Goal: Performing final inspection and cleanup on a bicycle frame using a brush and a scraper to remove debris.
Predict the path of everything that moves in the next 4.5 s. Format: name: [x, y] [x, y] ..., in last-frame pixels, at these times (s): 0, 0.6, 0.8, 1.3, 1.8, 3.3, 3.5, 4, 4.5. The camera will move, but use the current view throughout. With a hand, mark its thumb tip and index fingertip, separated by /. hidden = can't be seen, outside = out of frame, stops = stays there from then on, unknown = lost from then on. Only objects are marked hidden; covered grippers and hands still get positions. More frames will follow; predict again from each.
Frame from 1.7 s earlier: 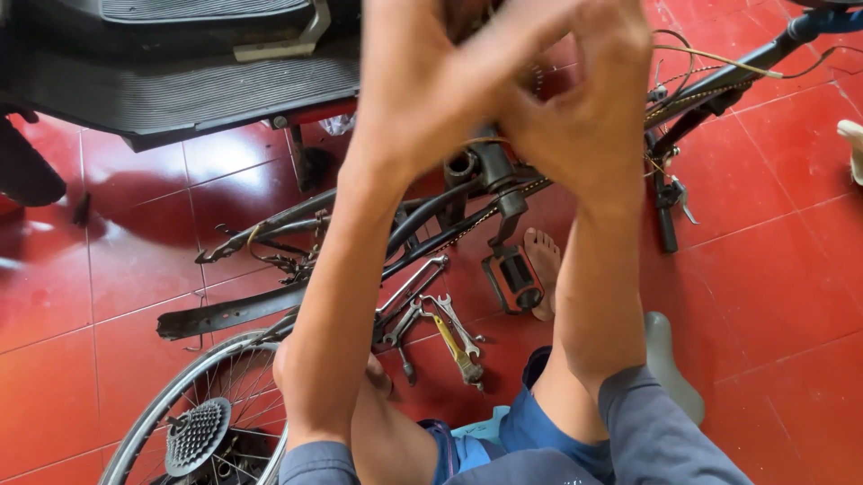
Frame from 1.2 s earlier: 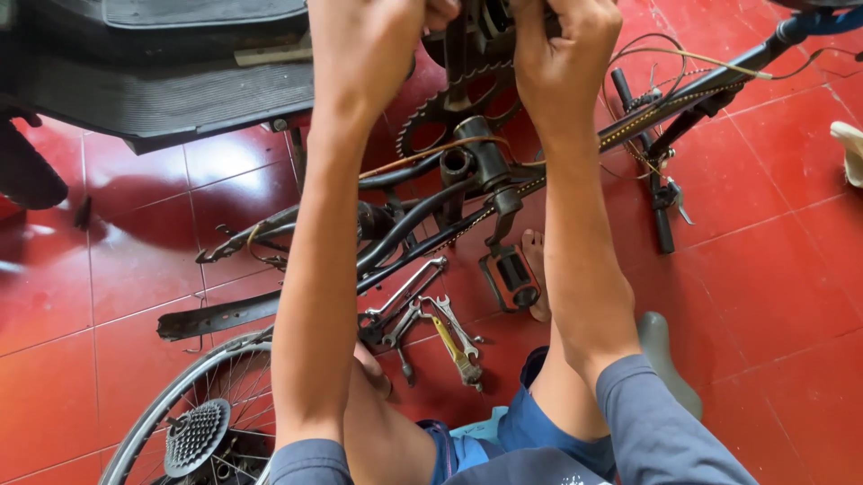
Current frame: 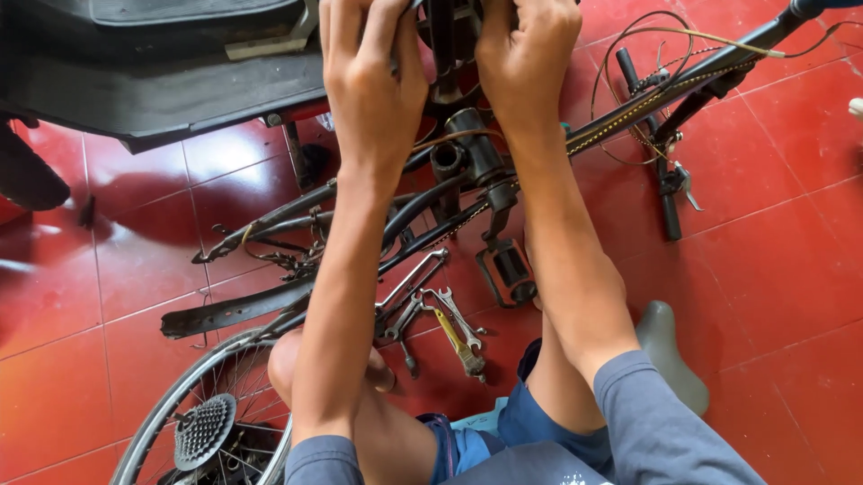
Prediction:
right hand: outside [474, 12]/outside [468, 4]/outside [483, 21]/outside [474, 14]/outside [485, 7]/outside [486, 8]/[481, 2] [472, 13]/outside [480, 21]/[465, 1]

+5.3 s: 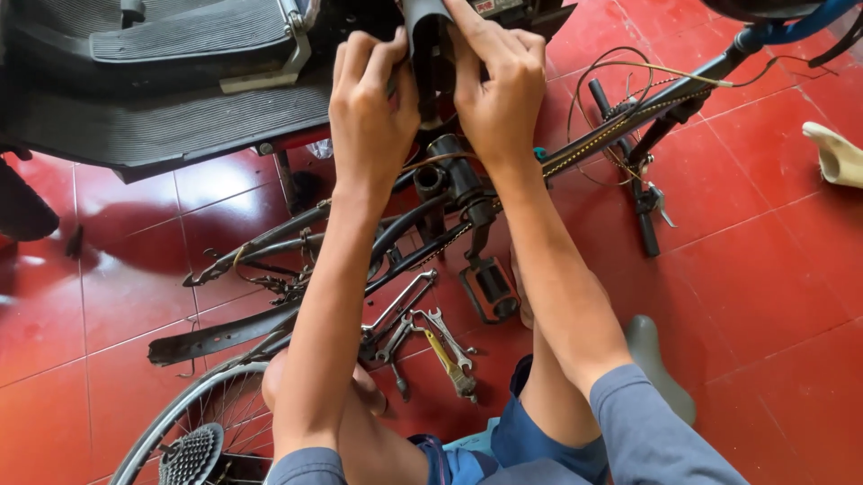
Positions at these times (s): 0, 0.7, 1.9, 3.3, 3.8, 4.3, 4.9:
yellow-handled brush: [448, 362] [448, 362] [448, 362] hidden [507, 286] [499, 190] outside
gray sandpaper piece: [426, 24] [419, 30] [367, 39] [417, 345] [431, 327] [433, 273] [435, 275]
left hand: [403, 64]/[406, 41] [393, 50]/[393, 30] [418, 12]/outside [425, 320]/[426, 312] [418, 283]/[417, 266] [414, 221]/[417, 204] [427, 230]/[431, 217]
right hand: [459, 47]/[446, 3] [460, 69]/[437, 25] [512, 25]/outside [455, 378]/[464, 363] [490, 296]/[488, 305] outside [488, 38]/[489, 11]

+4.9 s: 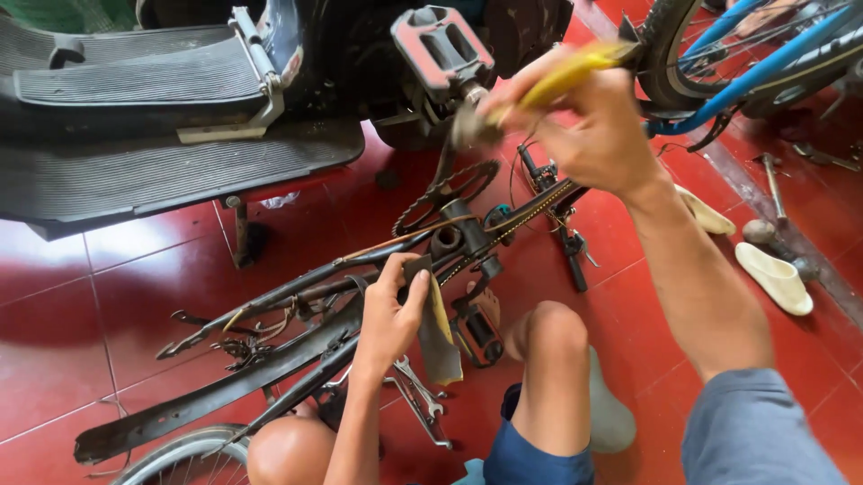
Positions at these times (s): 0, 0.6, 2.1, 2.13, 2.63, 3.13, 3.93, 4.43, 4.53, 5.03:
yellow-handled brush: [546, 92] [529, 114] [571, 142] [563, 146] [459, 319] [421, 67] [520, 118] [406, 77] [394, 71] [364, 105]
gray sandpaper piece: [434, 321] [441, 323] [449, 328] [448, 328] [461, 360] [447, 324] stops
left hand: [424, 277]/[424, 263] [428, 277]/[428, 263] [432, 281]/[435, 271] [431, 280]/[435, 271] [438, 284]/[441, 277] [437, 279]/[435, 264] stops
right hand: [514, 115]/[524, 96] [518, 125]/[531, 101] [513, 145]/[527, 139] [497, 160]/[510, 152] [423, 301]/[406, 294] [390, 52]/[404, 52] [489, 130]/[506, 103] [410, 66]/[419, 79] [388, 71]/[393, 77] [394, 123]/[404, 128]

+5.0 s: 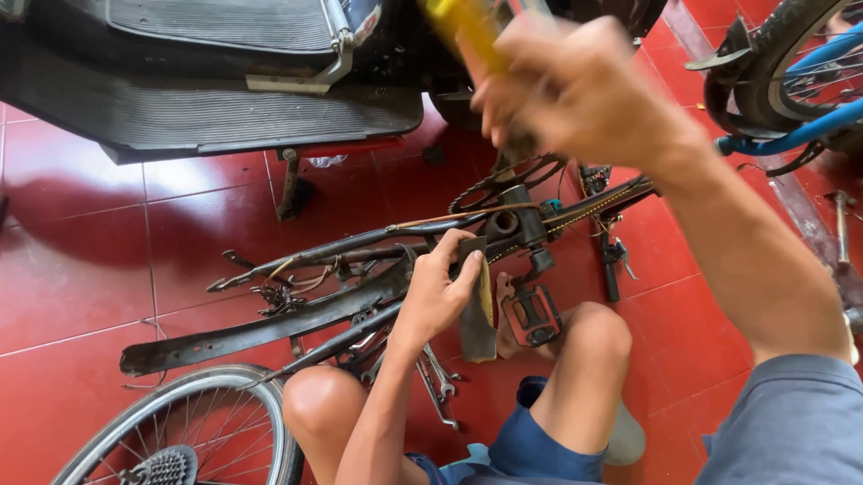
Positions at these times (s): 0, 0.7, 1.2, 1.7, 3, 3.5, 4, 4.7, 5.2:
yellow-handled brush: [483, 61] [634, 91] [628, 170] [510, 330] [491, 386] stops
gray sandpaper piece: [476, 302] [471, 299] [480, 300] [480, 321] [677, 305] [678, 328] [641, 315] [584, 295] [567, 294]
black and orange bicycle pedal: [531, 315] [531, 315] [531, 315] [531, 315] [551, 283] [700, 249] [712, 266] [728, 263] [728, 263]
black and orange bicycle pedal: [484, 52] [484, 52] hidden hidden hidden [445, 181] [468, 193] [443, 173] [443, 173]
left hand: [475, 258]/[479, 244] [474, 257]/[476, 244] [482, 260]/[483, 245] [464, 294]/[464, 283] [548, 296]/[527, 258] [668, 271]/[670, 239] [703, 317]/[700, 283] [587, 332]/[585, 319] [545, 290]/[551, 323]
right hand: [486, 90]/[496, 97] [612, 87]/[613, 86] [615, 152]/[615, 139] [498, 318]/[479, 319] [693, 293]/[688, 272] [703, 311]/[691, 296] [642, 305]/[626, 282] [607, 276]/[583, 275] [586, 269]/[577, 270]

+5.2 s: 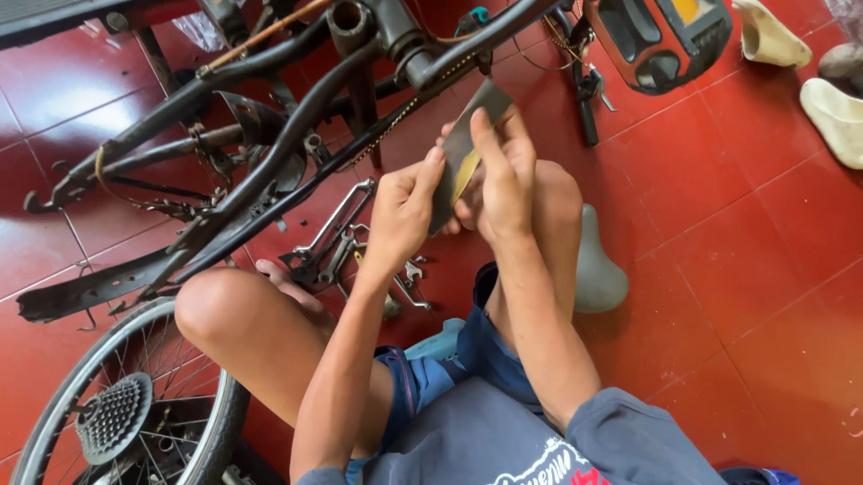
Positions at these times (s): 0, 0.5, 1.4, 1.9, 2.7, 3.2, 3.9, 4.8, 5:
gray sandpaper piece: [465, 151] [504, 115] [451, 80] [450, 86] [449, 97] hidden hidden [461, 114] [462, 112]
left hand: [435, 152]/[456, 193] [445, 60]/outside [435, 70]/[455, 31] [437, 73]/[457, 33] [440, 83]/[458, 41] [445, 85]/[463, 43] [451, 92]/[460, 44] [429, 107]/[442, 44] [447, 86]/[450, 53]
right hand: [480, 110]/[476, 116] [541, 69]/[521, 78] [502, 40]/[475, 28] [460, 73]/[471, 57] [519, 41]/[488, 43] [503, 40]/[484, 26] [517, 51]/outside [539, 24]/[484, 18] [497, 56]/[462, 5]

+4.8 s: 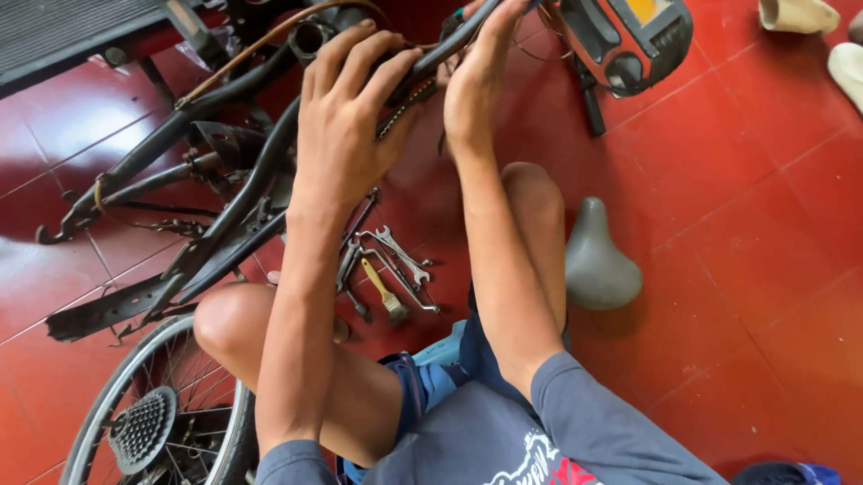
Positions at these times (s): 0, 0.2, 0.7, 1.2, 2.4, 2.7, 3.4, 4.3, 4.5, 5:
gray sandpaper piece: [446, 115] [447, 113] [449, 110] [465, 98] [442, 77] [437, 75] [462, 42] [433, 103] [423, 167] [343, 270]
left hand: [411, 111]/[417, 47] [425, 89]/[426, 56] [418, 90]/[425, 59] [465, 47]/[455, 16] [443, 82]/[448, 18] [441, 68]/[449, 11] [439, 91]/[449, 25] [433, 70]/[443, 13] [391, 169]/[371, 131] [340, 259]/[351, 252]
right hand: [517, 18]/[463, 14] [477, 54]/[440, 3] [539, 10]/[473, 35] [497, 75]/[477, 79] [480, 35]/[466, 32] [470, 36]/[450, 44] [498, 23]/[476, 31] [468, 45]/[456, 73] [442, 122]/[440, 149] [377, 233]/[383, 229]

